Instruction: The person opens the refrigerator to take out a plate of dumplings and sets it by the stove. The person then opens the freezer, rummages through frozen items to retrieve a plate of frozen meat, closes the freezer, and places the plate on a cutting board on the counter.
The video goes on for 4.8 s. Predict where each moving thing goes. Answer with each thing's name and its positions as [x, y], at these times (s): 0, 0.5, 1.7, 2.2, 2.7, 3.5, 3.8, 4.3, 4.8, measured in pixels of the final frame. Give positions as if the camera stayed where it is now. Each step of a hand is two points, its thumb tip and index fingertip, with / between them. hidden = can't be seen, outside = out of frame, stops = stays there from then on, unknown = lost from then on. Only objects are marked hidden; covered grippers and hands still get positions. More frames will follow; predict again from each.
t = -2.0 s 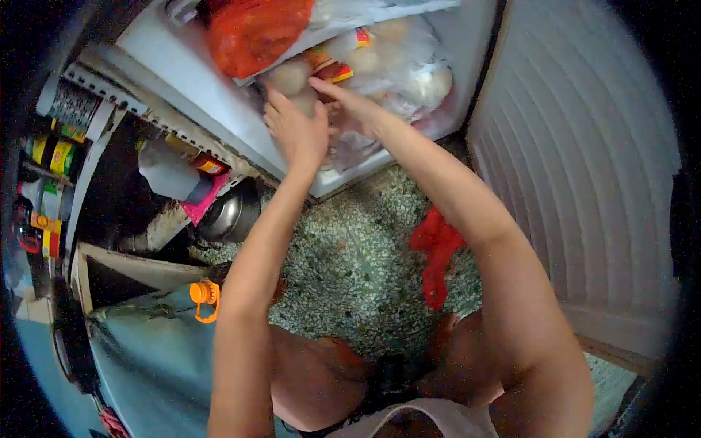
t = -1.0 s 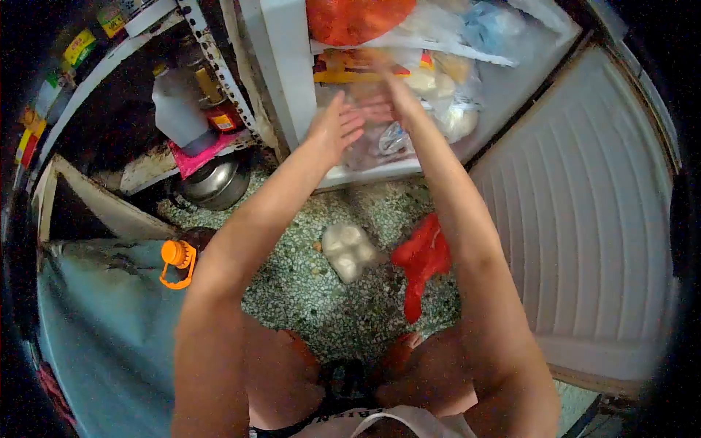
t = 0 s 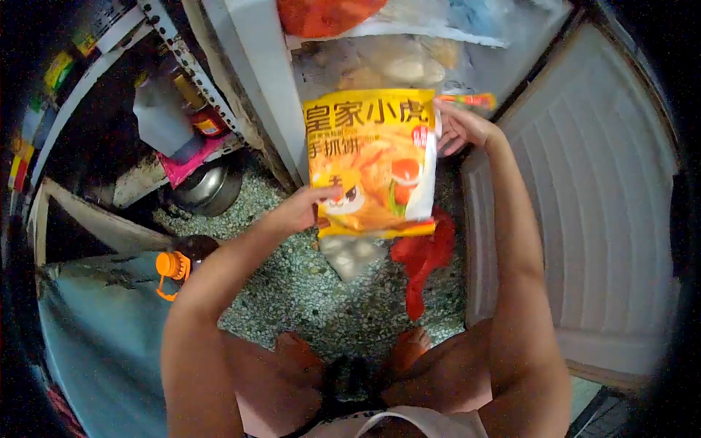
yellow frozen pancake package: [371, 162] [351, 213] [342, 211] [340, 211] [351, 201] [359, 199] [362, 209] [376, 200] [381, 198]
large clear bag of white buns: [400, 64] [407, 54] [417, 40] [422, 46] [436, 62] [435, 57] [457, 62] [414, 90] [419, 95]
left hand: [340, 189]/[351, 185] [329, 222]/[332, 226] [327, 220]/[331, 224] [320, 222]/[323, 225] [326, 220]/[330, 221] [348, 219]/[348, 217] stops
right hand: [442, 101]/[431, 134] [425, 37]/[454, 40] [427, 29]/[455, 29] [426, 34]/[448, 30] [446, 53]/[463, 40] [326, 48]/[349, 39] [418, 47]/[419, 45] [416, 51]/[417, 44] [425, 64]/[427, 57]

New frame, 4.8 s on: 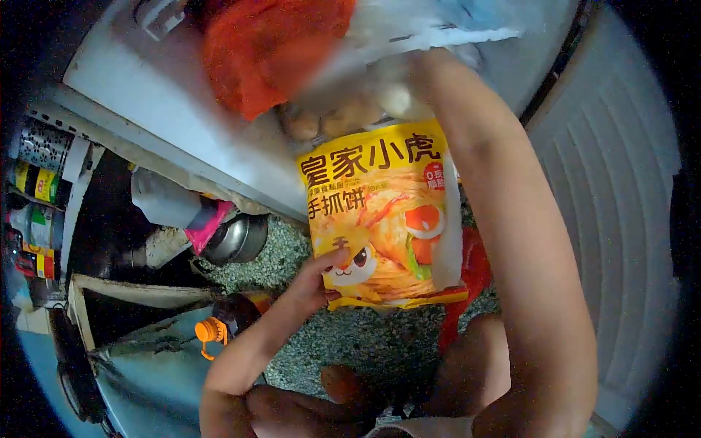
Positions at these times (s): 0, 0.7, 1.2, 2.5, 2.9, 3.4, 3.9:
yellow frozen pancake package: [383, 215] [379, 216] [413, 152] [374, 53] stops
full orange-red bag of frozen food: [274, 49] [274, 49] [274, 49] [261, 30] [257, 27] [265, 41] [270, 45]
left hand: [343, 251]/[356, 248] [343, 250]/[355, 241] [366, 166]/[375, 158] [326, 83]/[322, 39] [315, 0]/outside [301, 5]/outside [304, 0]/[248, 14]
right hand: [387, 56]/[389, 48] [395, 62]/[393, 47] [503, 139]/[460, 140] [412, 16]/[421, 3] outside outside outside

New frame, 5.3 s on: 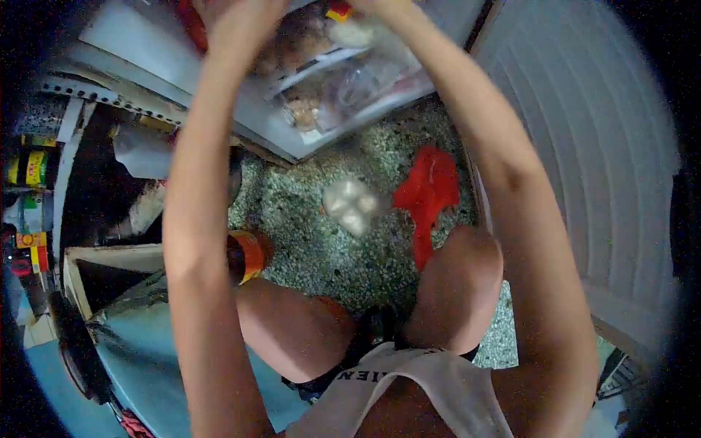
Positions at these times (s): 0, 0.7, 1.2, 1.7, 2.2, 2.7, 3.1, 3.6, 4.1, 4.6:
small clear bag of white buns: [352, 206] [344, 212] [318, 102] [280, 36] [274, 34] hidden hidden hidden hidden hidden
full orange-red bag of frozen food: [195, 22] outside stops
green and white packet: hidden hidden hidden hidden hidden hidden hidden [170, 4] [175, 32] [154, 44]
left hand: [313, 6]/outside [347, 213]/[348, 212] [318, 127]/[287, 99] [294, 38]/[261, 23] [284, 39]/[250, 31] [285, 27]/outside outside [214, 15]/[247, 17] [218, 31]/[246, 31] [211, 30]/[241, 27]
right hand: outside [351, 211]/[357, 195] [340, 99]/[331, 88] [318, 12]/[311, 22] [397, 62]/[397, 66] outside outside outside outside outside

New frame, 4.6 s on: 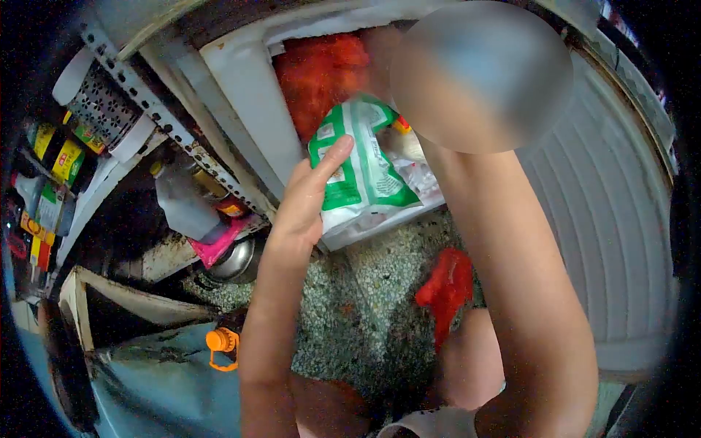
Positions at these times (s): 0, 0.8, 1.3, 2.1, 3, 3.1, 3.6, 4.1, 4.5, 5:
full orange-red bag of frozen food: [318, 77] [318, 77] [318, 77] [318, 77] [318, 77] [318, 77] [318, 77] [318, 77] [318, 77] [355, 87]
green and white packet: [356, 162] [347, 149] [349, 148] [350, 141] [362, 139] [360, 142] [360, 153] [374, 99] [389, 71] [369, 42]
strawberry-pattern plate of frozen meat: hidden hidden hidden hidden [396, 47] [404, 46] [453, 107] [508, 186] [497, 206] [496, 227]
left hand: [346, 140]/[360, 141] [332, 125]/[352, 130] [341, 128]/[356, 130] [338, 121]/[355, 127] [345, 122]/[353, 125] [343, 123]/[352, 123] [338, 121]/[354, 128] [366, 73]/[362, 75] [387, 35]/[383, 44] [388, 22]/[383, 34]
right hand: [329, 13]/[329, 19] [339, 16]/[342, 21] [348, 17]/[350, 23] [346, 9]/[346, 17] [412, 35]/[404, 42] [423, 45]/[414, 56] [501, 148]/[481, 152] [544, 237]/[532, 227] [537, 251]/[523, 240] [538, 272]/[528, 253]

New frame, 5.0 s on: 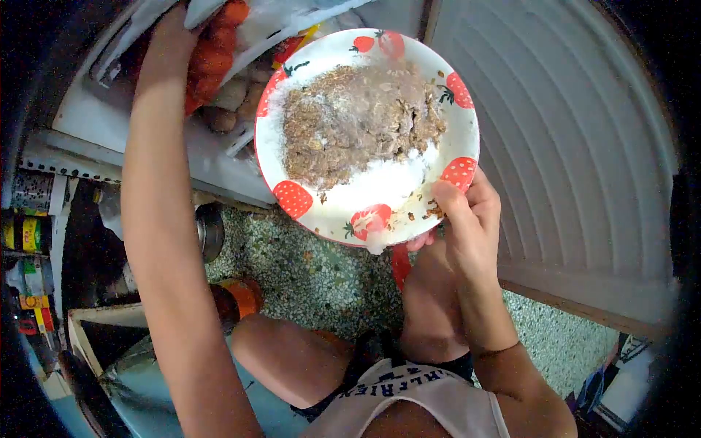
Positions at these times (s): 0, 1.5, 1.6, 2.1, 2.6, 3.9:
full orange-red bag of frozen food: [208, 55] [199, 56] [196, 60] [160, 93] stops
strawberry-pattern plate of frozen meat: [367, 138] [363, 135] [369, 138] [364, 161] [400, 139] [418, 157]
limp red plastic bag: [401, 263] [401, 263] [401, 263] [401, 263] [401, 263] [314, 224]
left hand: outside [199, 7]/[181, 15] [205, 13]/[189, 18] [318, 148]/[323, 127] [302, 127]/[333, 129] [369, 203]/[366, 221]
right hand: [441, 180]/[429, 159] [435, 179]/[428, 158] [432, 179]/[425, 163] [433, 200]/[421, 190] [439, 188]/[428, 191] [482, 198]/[465, 201]

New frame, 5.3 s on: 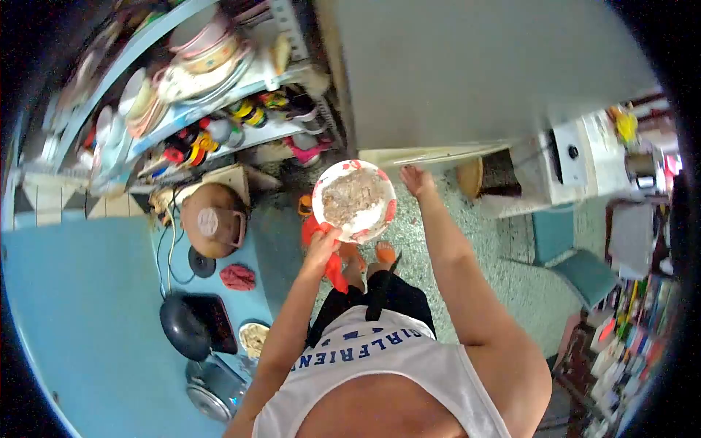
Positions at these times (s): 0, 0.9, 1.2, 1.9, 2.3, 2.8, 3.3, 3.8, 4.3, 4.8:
strawberry-pattern plate of frozen meat: [354, 200] [364, 225] [368, 252] [354, 348] outside outside outside stops
limp red plastic bag: [320, 243] [354, 274] [370, 301] [399, 365] [395, 431] outside outside outside outside outside
ribbed freezer door: [433, 157] [494, 166] stops
left hand: [337, 229]/[338, 233] [364, 253]/[367, 252] [379, 279]/[383, 277] [381, 377]/[382, 355] outside outside outside outside outside outside
right hand: [417, 163]/[407, 162] [362, 203]/[366, 191] [391, 213]/[386, 213] [358, 303]/[359, 305] [334, 428]/[334, 423] outside outside outside outside outside

